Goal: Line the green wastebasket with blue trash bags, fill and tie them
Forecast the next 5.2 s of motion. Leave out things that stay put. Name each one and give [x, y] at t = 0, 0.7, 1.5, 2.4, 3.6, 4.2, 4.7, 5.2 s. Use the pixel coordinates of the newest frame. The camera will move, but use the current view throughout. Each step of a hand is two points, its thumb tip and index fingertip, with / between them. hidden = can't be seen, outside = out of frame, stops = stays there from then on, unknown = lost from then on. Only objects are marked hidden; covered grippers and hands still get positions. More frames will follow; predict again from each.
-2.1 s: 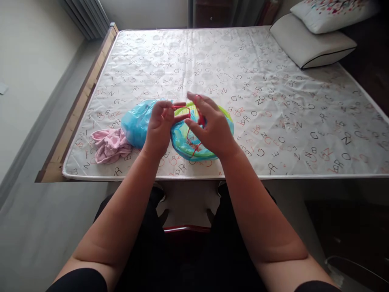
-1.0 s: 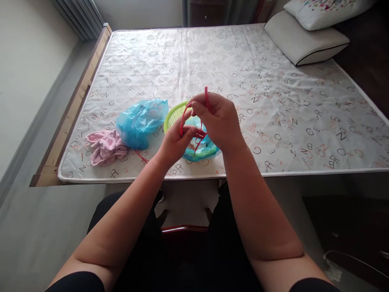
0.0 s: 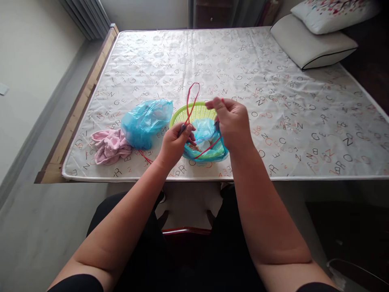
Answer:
blue drawstring trash bag: [207, 141] [205, 144] [202, 147] [203, 149] [204, 145] [203, 143] stops
left hand: [196, 125]/[194, 131] [198, 129]/[202, 126] [205, 135]/[202, 146] [197, 126]/[193, 143] [200, 136]/[205, 133] [194, 136]/[201, 133] [185, 128]/[182, 131] [191, 133]/[189, 127]
right hand: [214, 95]/[208, 108] [210, 95]/[208, 106] [186, 115]/[197, 124] [188, 124]/[188, 121] [209, 96]/[209, 110] [208, 95]/[200, 110] [219, 97]/[226, 120] [220, 96]/[215, 83]

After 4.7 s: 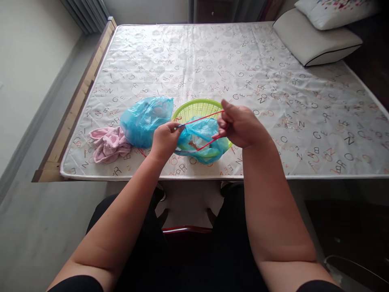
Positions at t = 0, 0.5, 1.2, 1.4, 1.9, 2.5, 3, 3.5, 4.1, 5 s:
blue drawstring trash bag: [202, 138] [204, 139] [199, 143] [199, 145] [208, 149] [205, 146] [202, 142] [201, 140] [203, 144] [205, 145]
left hand: [186, 126]/[183, 129] [192, 131]/[191, 125] [180, 118]/[183, 114] [191, 131]/[195, 128] [208, 145]/[207, 146] [202, 130]/[201, 138] [192, 120]/[186, 128] [190, 120]/[183, 125] [200, 129]/[193, 132] [203, 134]/[194, 136]
right hand: [223, 93]/[230, 118] [225, 93]/[219, 78] [193, 116]/[195, 115] [193, 118]/[198, 108] [193, 112]/[193, 120] [194, 122]/[197, 126] [185, 137]/[193, 136] [187, 135]/[190, 141] [193, 131]/[193, 132] [192, 144]/[192, 136]

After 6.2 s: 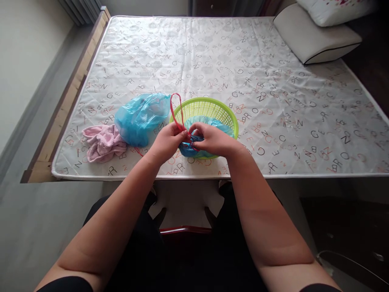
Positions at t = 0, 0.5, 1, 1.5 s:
blue drawstring trash bag: [202, 140] [199, 143] [200, 143] [202, 132]
left hand: [191, 131]/[186, 132] [189, 123]/[186, 126] [186, 123]/[189, 129] [170, 115]/[174, 121]
right hand: [194, 145]/[190, 138] [190, 117]/[190, 133] [196, 113]/[196, 119] [241, 95]/[232, 104]

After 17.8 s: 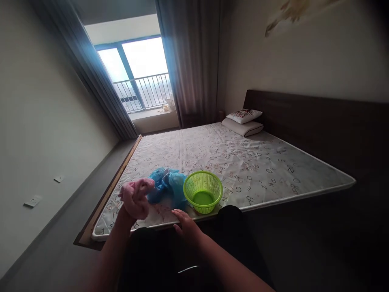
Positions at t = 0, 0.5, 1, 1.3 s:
right hand: [174, 228]/[170, 212] [185, 211]/[185, 204] [193, 203]/[191, 204] [186, 209]/[185, 209]

